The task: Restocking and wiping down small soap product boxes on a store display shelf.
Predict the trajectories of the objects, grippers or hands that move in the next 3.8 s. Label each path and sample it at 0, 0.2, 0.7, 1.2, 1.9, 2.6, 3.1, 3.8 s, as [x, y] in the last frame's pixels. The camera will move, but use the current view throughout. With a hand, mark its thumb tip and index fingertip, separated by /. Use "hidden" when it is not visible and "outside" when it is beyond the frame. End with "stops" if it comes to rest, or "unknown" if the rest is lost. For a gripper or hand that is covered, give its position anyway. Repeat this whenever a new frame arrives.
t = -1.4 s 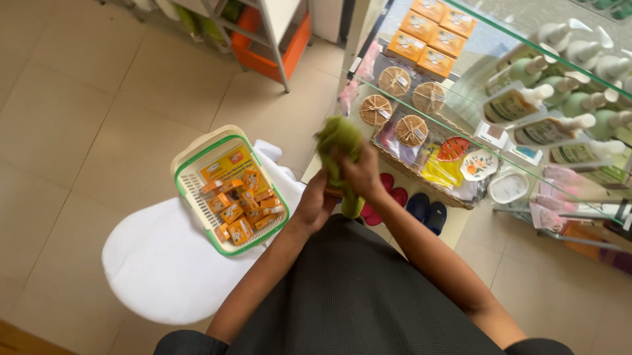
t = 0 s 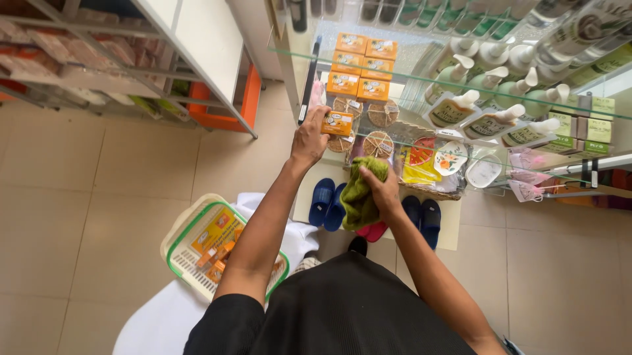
green cleaning cloth: [361, 194] [361, 214] [361, 227] [361, 234] [363, 236] [352, 235] [333, 186] [358, 96]
small orange soap box: [338, 123] [340, 116] [340, 111] [341, 110] [340, 110] [335, 139] [327, 139] hidden
left hand: [328, 136]/[327, 109] [331, 129]/[332, 102] [336, 126]/[333, 98] [333, 123]/[330, 97] [333, 125]/[330, 102] [326, 152]/[327, 131] [317, 152]/[318, 132] [325, 155]/[315, 124]
right hand: [362, 169]/[367, 163] [362, 191]/[365, 185] [360, 204]/[366, 199] [361, 212]/[366, 208] [361, 215]/[366, 211] [346, 219]/[358, 199] [338, 166]/[337, 154] [358, 42]/[356, 42]

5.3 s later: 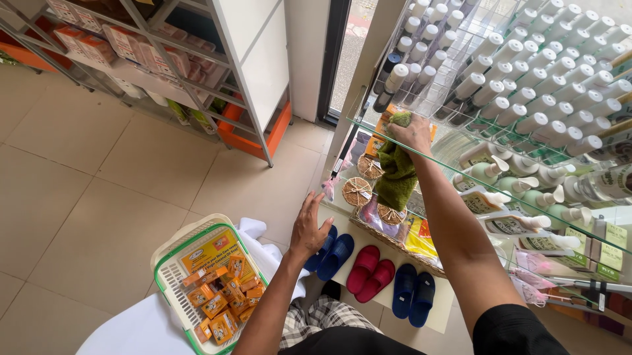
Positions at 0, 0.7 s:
right hand: [390, 127]/[408, 118] [382, 128]/[397, 105]

